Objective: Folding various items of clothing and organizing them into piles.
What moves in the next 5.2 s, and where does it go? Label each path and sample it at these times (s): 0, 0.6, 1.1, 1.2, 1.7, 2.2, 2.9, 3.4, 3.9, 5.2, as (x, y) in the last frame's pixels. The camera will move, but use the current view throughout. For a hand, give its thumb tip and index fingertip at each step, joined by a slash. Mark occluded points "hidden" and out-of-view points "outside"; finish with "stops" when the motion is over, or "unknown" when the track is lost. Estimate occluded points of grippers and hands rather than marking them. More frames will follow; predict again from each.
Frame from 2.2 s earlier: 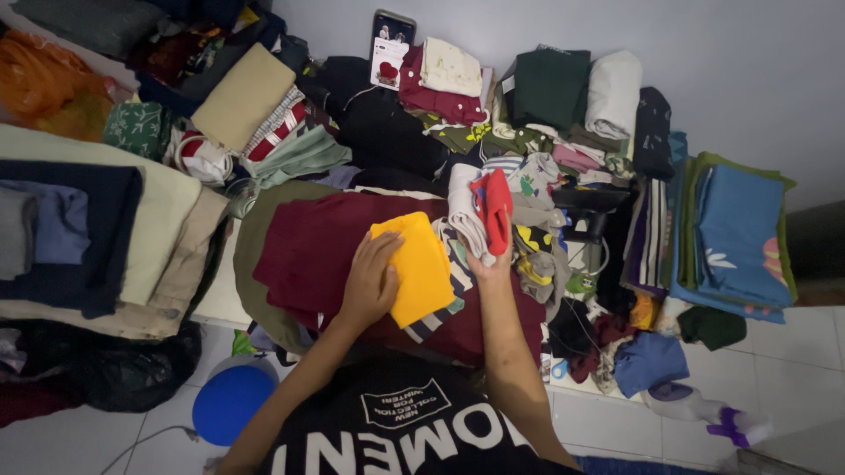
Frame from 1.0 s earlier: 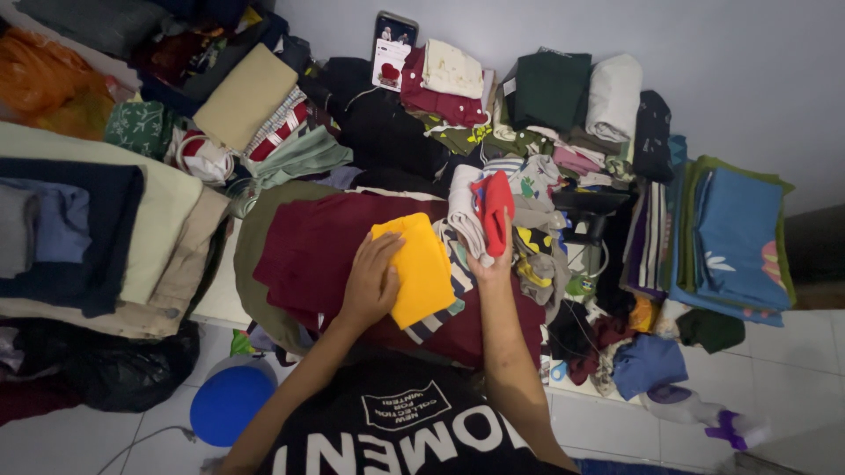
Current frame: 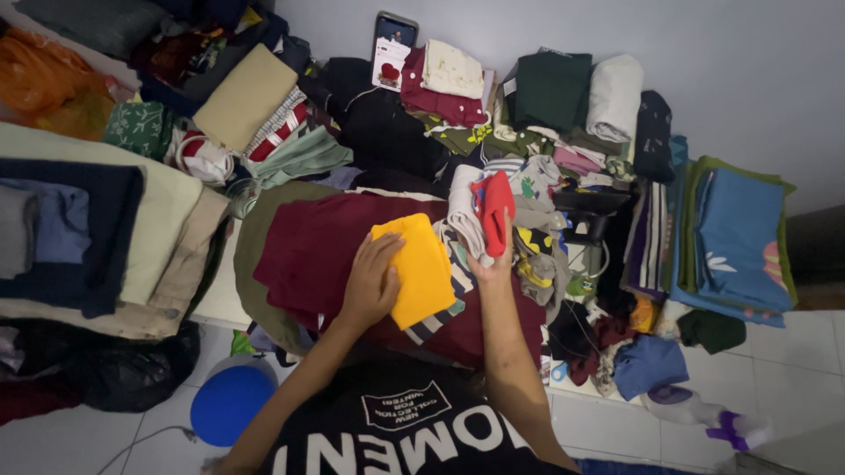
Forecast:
red folded garment: (496, 211) (496, 212) (494, 212) (494, 212) (492, 212) (492, 212) (493, 212) (493, 211) (494, 210) (424, 237)
left hand: (392, 269)/(400, 240) (391, 269)/(399, 241) (391, 269)/(399, 241) (390, 269)/(399, 241) (390, 270)/(398, 241) (391, 270)/(398, 242) (391, 270)/(399, 241) (391, 269)/(398, 241) (391, 267)/(400, 242) (413, 202)/(443, 206)
right hand: (506, 208)/(481, 194) (506, 210)/(480, 198) (505, 209)/(482, 198) (505, 208)/(482, 198) (505, 211)/(482, 199) (505, 210)/(481, 198) (505, 211)/(481, 200) (505, 211)/(482, 199) (505, 210)/(483, 200) (415, 248)/(424, 213)

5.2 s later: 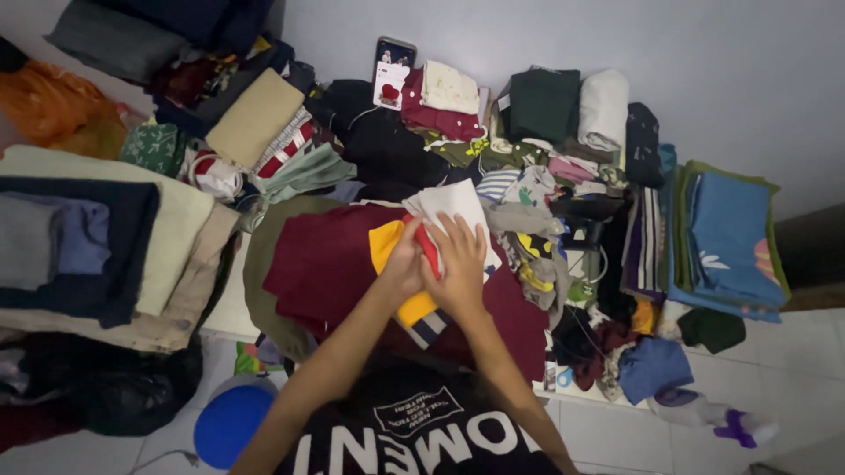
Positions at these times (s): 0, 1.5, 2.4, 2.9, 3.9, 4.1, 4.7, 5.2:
white folded garment: (453, 219) (456, 217) (455, 216) (455, 217) (455, 217) (455, 217) (458, 220) (492, 228)
left hand: (416, 217)/(444, 220) (421, 221)/(446, 220) (422, 220)/(446, 218) (421, 221)/(449, 220) (421, 219)/(449, 215) (421, 220)/(449, 216) (427, 232)/(448, 221) (427, 233)/(449, 227)
right hand: (420, 258)/(428, 225) (429, 260)/(445, 222) (430, 258)/(445, 222) (431, 259)/(444, 222) (427, 264)/(444, 222) (428, 265)/(445, 221) (436, 267)/(452, 220) (503, 249)/(496, 221)

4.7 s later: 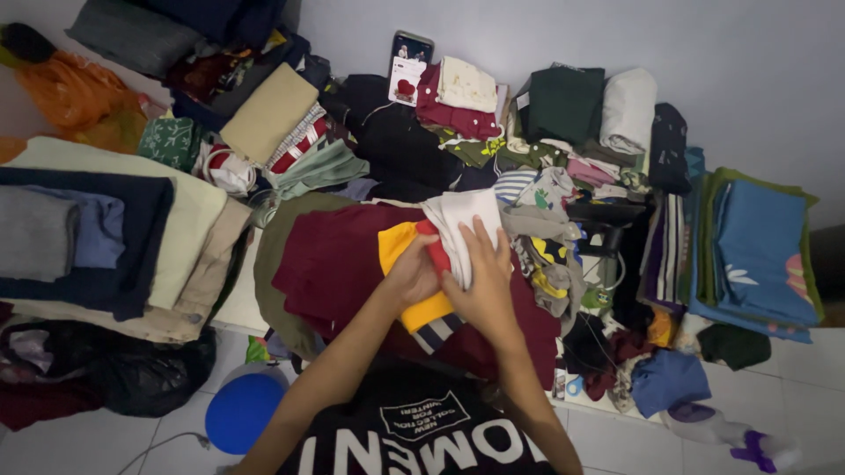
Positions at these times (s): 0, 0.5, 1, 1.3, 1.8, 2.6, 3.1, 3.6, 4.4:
red folded garment: (436, 249) (454, 255) (453, 252) (453, 247) (454, 237) (508, 114) hidden hidden hidden
white folded garment: (469, 227) (505, 235) (556, 227) (454, 240) (471, 236) (530, 100) (451, 79) (465, 71) (474, 88)
left hand: (436, 237)/(459, 225) (436, 238)/(460, 232) (440, 245)/(462, 230) (430, 233)/(457, 232) (443, 236)/(465, 227) (440, 226)/(467, 228) (443, 228)/(470, 234) stops
right hand: (444, 275)/(463, 227) (516, 258)/(510, 227) (565, 266)/(561, 228) (439, 298)/(442, 240) (449, 268)/(482, 214) (533, 128)/(538, 99) (456, 107)/(454, 69) (467, 86)/(463, 51) (417, 115)/(422, 104)

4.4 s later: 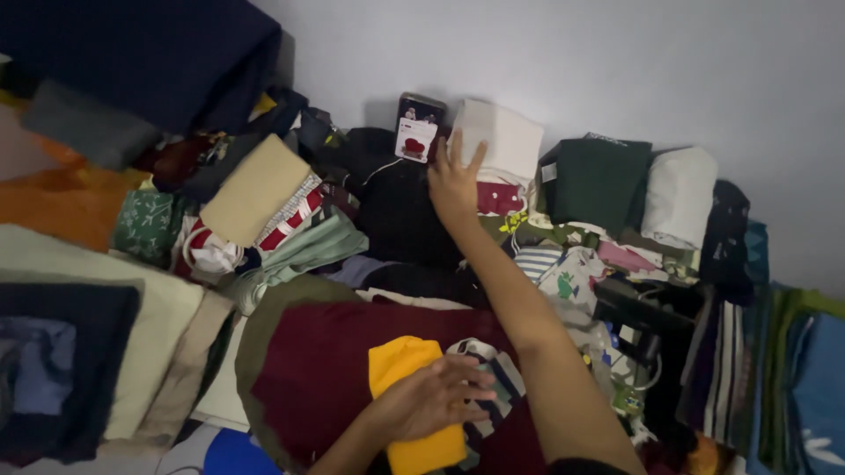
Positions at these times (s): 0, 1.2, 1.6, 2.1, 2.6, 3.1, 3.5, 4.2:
olive shorts with neon turtle print: (503, 226) (521, 219) (534, 228) (524, 234) (541, 284) (577, 359) (496, 424) (479, 395)
left hand: (439, 358)/(473, 363) (475, 214)/(491, 212) (487, 193)/(496, 199) (488, 188)/(500, 188) (488, 187)/(502, 185) (491, 221)/(500, 222) (482, 352)/(519, 358) (465, 343)/(493, 339)
right hand: (430, 178)/(436, 165) (523, 220)/(531, 218) (526, 220)/(546, 223) (525, 227)/(535, 235) (566, 303)/(585, 300) (644, 388)/(624, 363) outside (482, 448)/(521, 413)

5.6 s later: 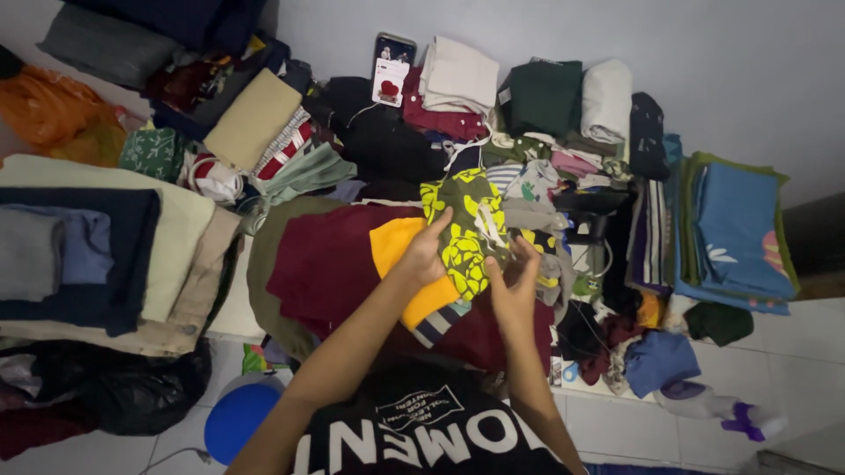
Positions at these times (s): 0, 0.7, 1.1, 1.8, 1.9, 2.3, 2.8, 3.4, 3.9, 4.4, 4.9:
olive shorts with neon turtle print: (467, 230) (479, 233) (519, 186) (547, 95) (548, 88) (554, 79) stops
yellow folded garment: (409, 268) (409, 268) (409, 268) (409, 268) (409, 268) (409, 268) (418, 261) (425, 261) (506, 203) (557, 89) (560, 76)
left hand: (449, 208)/(474, 209) (464, 223)/(470, 210) (459, 212)/(453, 189) (455, 204)/(469, 195) (451, 203)/(470, 196) (436, 224)/(455, 217) (381, 263)/(369, 243) (419, 257)/(415, 232) (419, 236)/(421, 223) (411, 249)/(418, 243) (409, 253)/(419, 248)
right hand: (491, 259)/(516, 239) (508, 240)/(499, 233) (544, 189)/(544, 178) (558, 113)/(572, 110) (557, 114)/(574, 106) (498, 190)/(498, 182) (445, 255)/(452, 236) (452, 261)/(458, 232) (533, 205)/(527, 193) (579, 95)/(576, 94) (553, 76)/(576, 54)

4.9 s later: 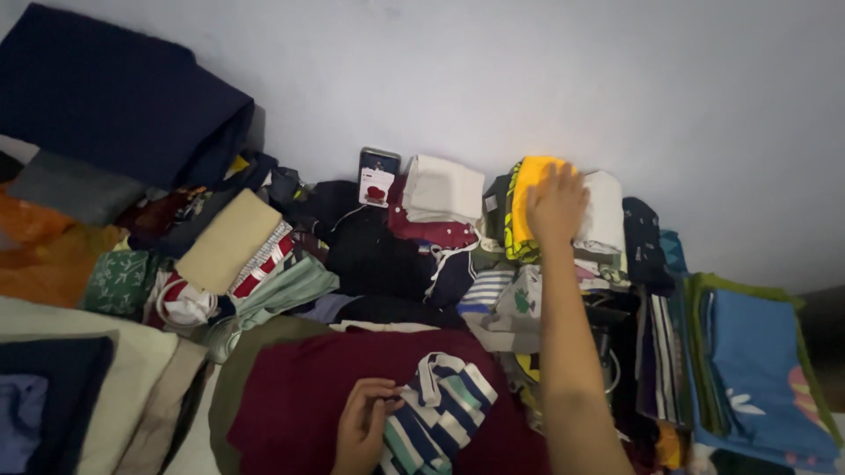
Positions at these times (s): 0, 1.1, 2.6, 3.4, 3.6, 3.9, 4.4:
yellow folded garment: (540, 195) (543, 231) stops
left hand: (380, 399)/(391, 392) (377, 399)/(383, 393) (381, 464)/(380, 413) (399, 434)/(386, 390) (397, 436)/(389, 396) (397, 437)/(394, 399) (397, 415)/(410, 412)
right hand: (535, 187)/(557, 165) (516, 310)/(507, 293) (482, 412)/(477, 394) outside/(394, 451) outside/(412, 431) outside/(406, 448) outside/(412, 452)

